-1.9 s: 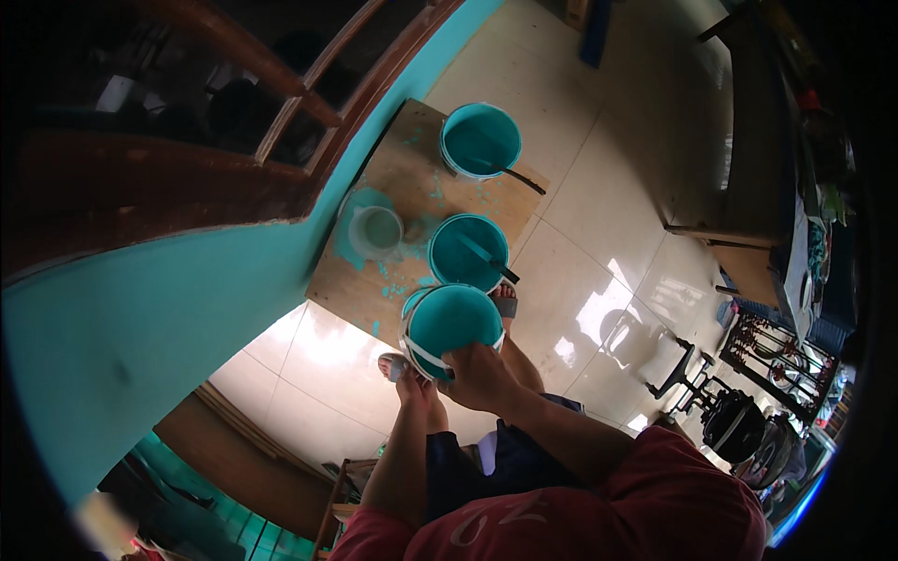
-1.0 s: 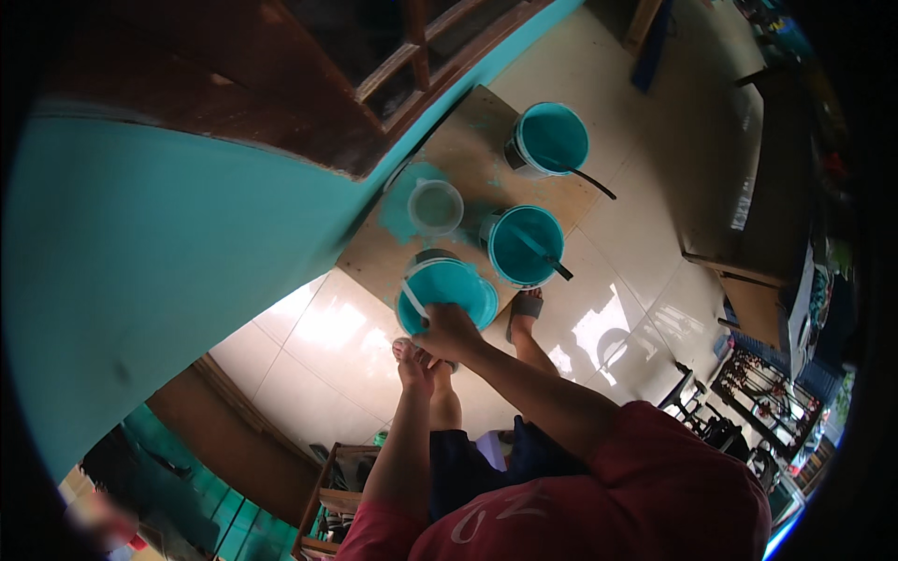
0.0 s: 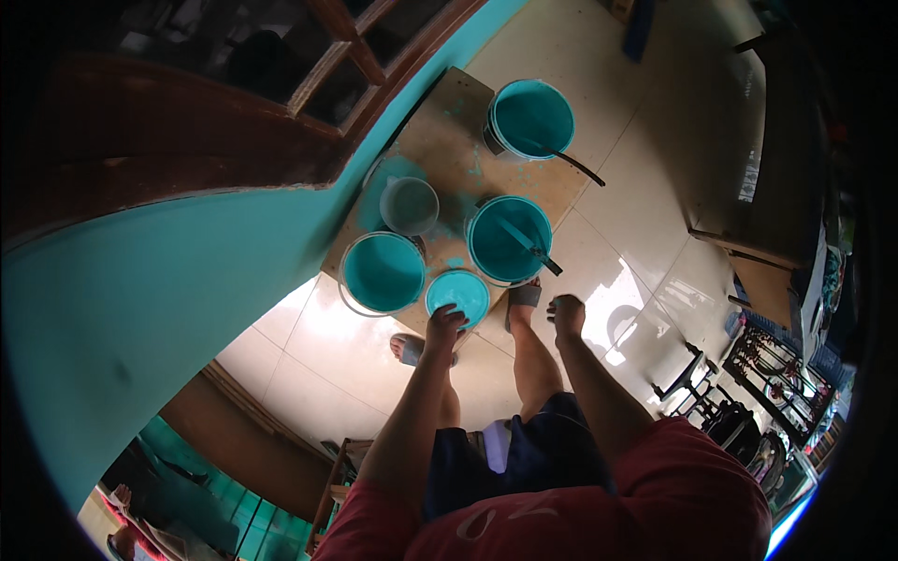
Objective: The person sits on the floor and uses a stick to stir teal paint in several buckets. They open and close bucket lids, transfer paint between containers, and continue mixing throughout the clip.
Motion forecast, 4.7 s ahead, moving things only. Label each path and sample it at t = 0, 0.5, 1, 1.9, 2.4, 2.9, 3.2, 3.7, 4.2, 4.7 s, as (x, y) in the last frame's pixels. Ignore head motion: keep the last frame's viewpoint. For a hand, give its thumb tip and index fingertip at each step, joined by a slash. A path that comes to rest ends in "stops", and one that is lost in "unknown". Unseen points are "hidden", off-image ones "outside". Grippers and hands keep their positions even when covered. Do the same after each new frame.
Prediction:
flat paint-coated stirring stick: (532, 248) (515, 227) (532, 252) (522, 206) (513, 262) (511, 218) (495, 262) (539, 243) (523, 192) (523, 192)
left hand: (462, 316)/(455, 305) (480, 277)/(472, 266) (487, 281)/(478, 269) (485, 290)/(474, 276) (489, 291)/(477, 274) (490, 293)/(476, 273) (482, 304)/(465, 279) (472, 308)/(450, 272) (464, 289)/(446, 247) (471, 262)/(464, 260)
right hand: (555, 293)/(552, 298) (510, 227)/(510, 223) (535, 257)/(536, 252) (527, 214)/(524, 209) (520, 266)/(516, 263) (514, 228)/(508, 221) (509, 273)/(503, 266) (545, 251)/(545, 244) (546, 317)/(540, 309) (526, 372)/(519, 369)

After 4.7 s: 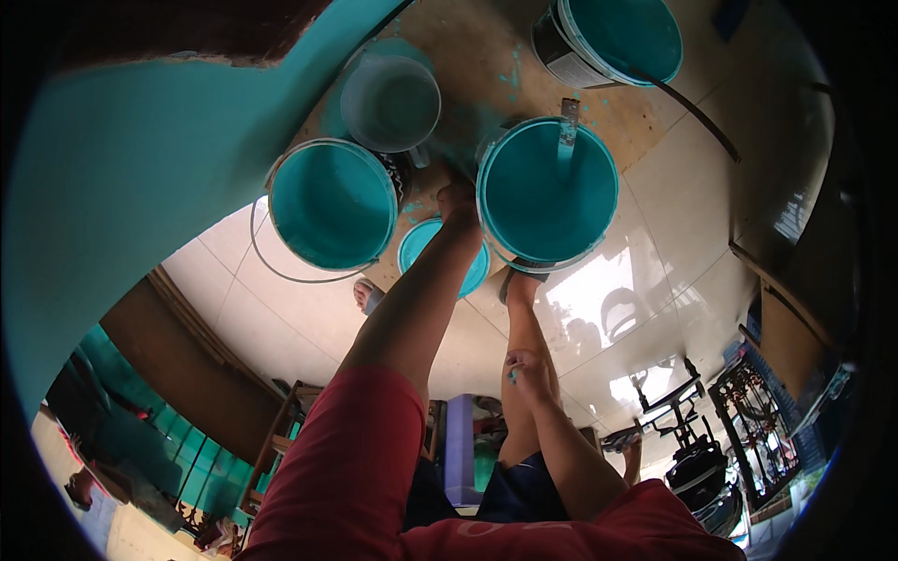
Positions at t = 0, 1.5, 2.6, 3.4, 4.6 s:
flat paint-coated stirring stick: (567, 133) (567, 133) (558, 121) (514, 222) (575, 234)
left hand: (474, 205)/(466, 200) (451, 213)/(439, 203) (393, 290)/(356, 256) (467, 245)/(459, 227) (449, 272)/(426, 253)
right hand: (514, 362)/(507, 356) (506, 368)/(494, 359) (546, 130)/(548, 94) (530, 245)/(532, 242) (603, 280)/(605, 266)

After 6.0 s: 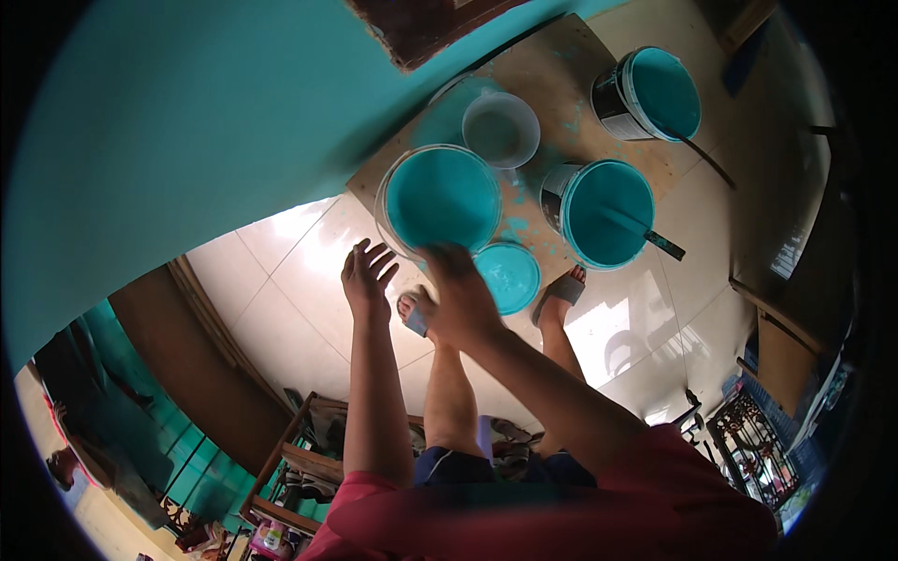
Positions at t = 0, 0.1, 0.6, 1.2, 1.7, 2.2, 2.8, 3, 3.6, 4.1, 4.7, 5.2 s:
teal paint bucket with white handle: (442, 201) (443, 203) (447, 201) (474, 248) (532, 288) (561, 287) (571, 292) (570, 291) (565, 294) (554, 311) (554, 312) (489, 282)
left hand: (354, 246)/(368, 239) (355, 260)/(368, 253) (362, 283)/(373, 278) (404, 261)/(416, 252) (447, 310)/(453, 299) (454, 340)/(466, 340) (458, 360)/(467, 361) (458, 361)/(467, 362) (451, 341)/(464, 340) (460, 308)/(480, 302) (464, 298)/(488, 278) (427, 289)/(454, 270)
right hand: (428, 289)/(429, 252) (389, 280)/(396, 232) (381, 267)/(395, 228) (427, 306)/(462, 297) (526, 362)/(550, 345) (570, 339)/(586, 332) (588, 322)/(600, 317) (588, 324)/(600, 315) (570, 357)/(584, 345) (543, 387)/(559, 377) (531, 402)/(559, 391) (440, 353)/(465, 337)

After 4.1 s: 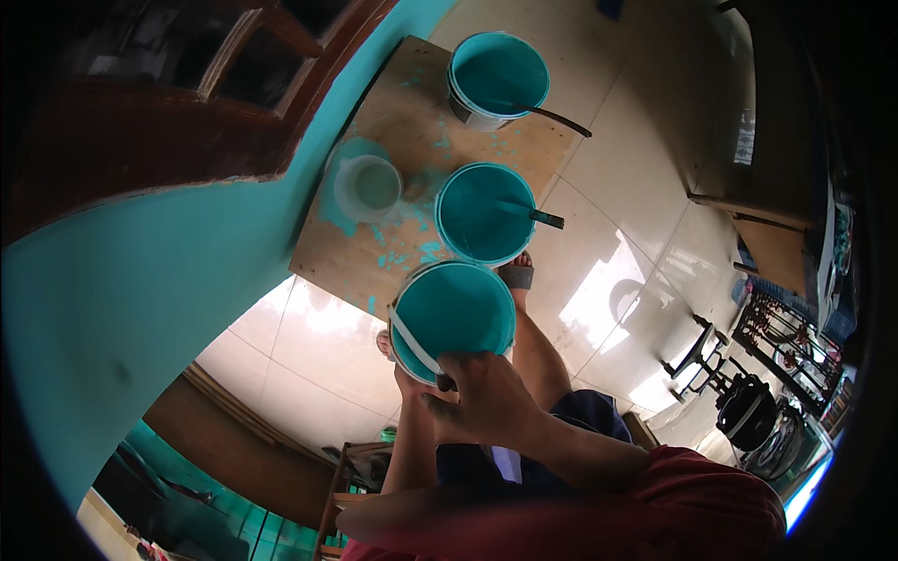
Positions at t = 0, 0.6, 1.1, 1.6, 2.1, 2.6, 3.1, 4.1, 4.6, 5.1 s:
teal paint bucket with white handle: (452, 321) (448, 324) (398, 315) (344, 277) (346, 267) stops
round bucket lid: (436, 297) (436, 297) (436, 297) (436, 297) (436, 297) (436, 297) (444, 298) (322, 279) (327, 282) (319, 281)
left hand: (399, 339)/(417, 327) (396, 331)/(411, 307) (372, 332)/(385, 310) (340, 321)/(352, 300) (354, 330)/(372, 314) (410, 327)/(409, 319) (433, 319)/(416, 304) (337, 306)/(332, 311) (331, 303)/(332, 304) (354, 294)/(310, 286)
right hand: (428, 392)/(447, 380) (430, 405)/(449, 391) (365, 384)/(380, 366) (317, 337)/(328, 318) (329, 348)/(324, 317) (481, 313)/(485, 303) (481, 303)/(488, 294) (393, 297)/(379, 296) (400, 296)/(390, 289) (375, 269)/(367, 225)

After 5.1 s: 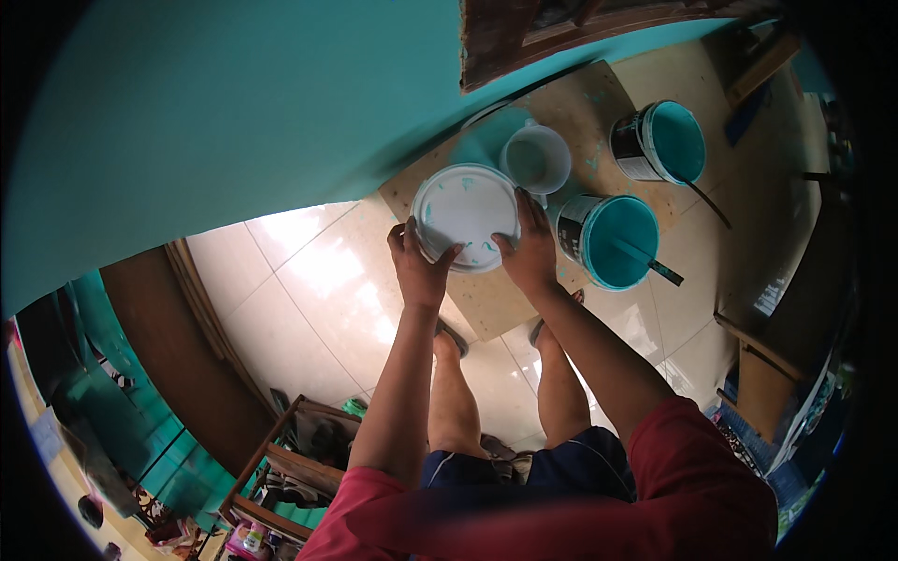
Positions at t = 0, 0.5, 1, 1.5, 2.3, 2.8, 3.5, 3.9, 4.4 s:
flat paint-coated stirring stick: (650, 262) (650, 262) (650, 262) (650, 262) (650, 262) (647, 265) (638, 274) (648, 286) (670, 264)
left hand: (458, 251)/(414, 217) (452, 249)/(415, 208) (467, 244)/(466, 193) (462, 224)/(452, 185) (454, 218)/(447, 184) (446, 213)/(448, 184) unknown
right hand: (495, 238)/(518, 192) (492, 240)/(497, 195) (472, 247)/(473, 205) (463, 220)/(465, 184) (473, 232)/(471, 199) (643, 274)/(658, 263) (638, 302)/(642, 291) (651, 334)/(658, 324) (698, 305)/(698, 299)

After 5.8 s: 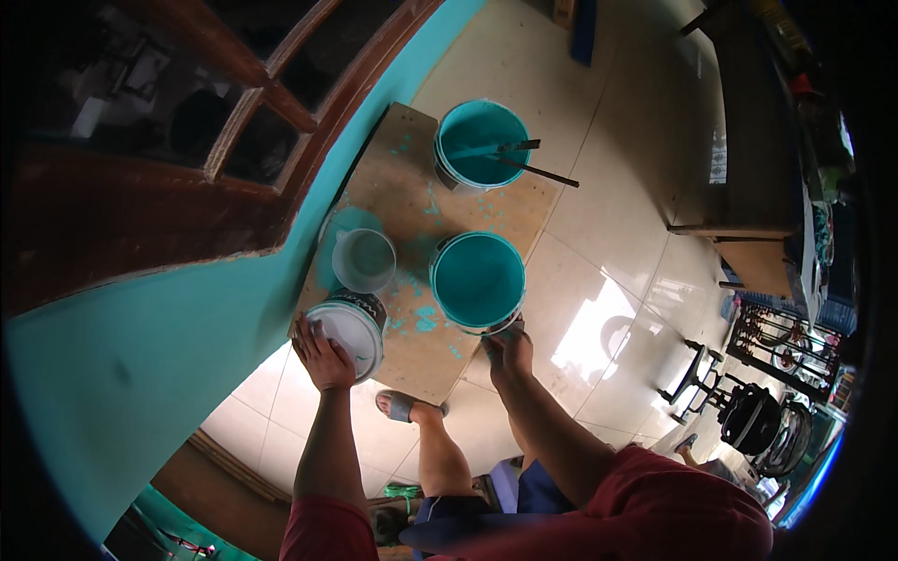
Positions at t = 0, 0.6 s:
left hand: (332, 341)/(318, 321) (362, 374)/(342, 353)
right hand: (500, 327)/(509, 311) (505, 301)/(509, 290)

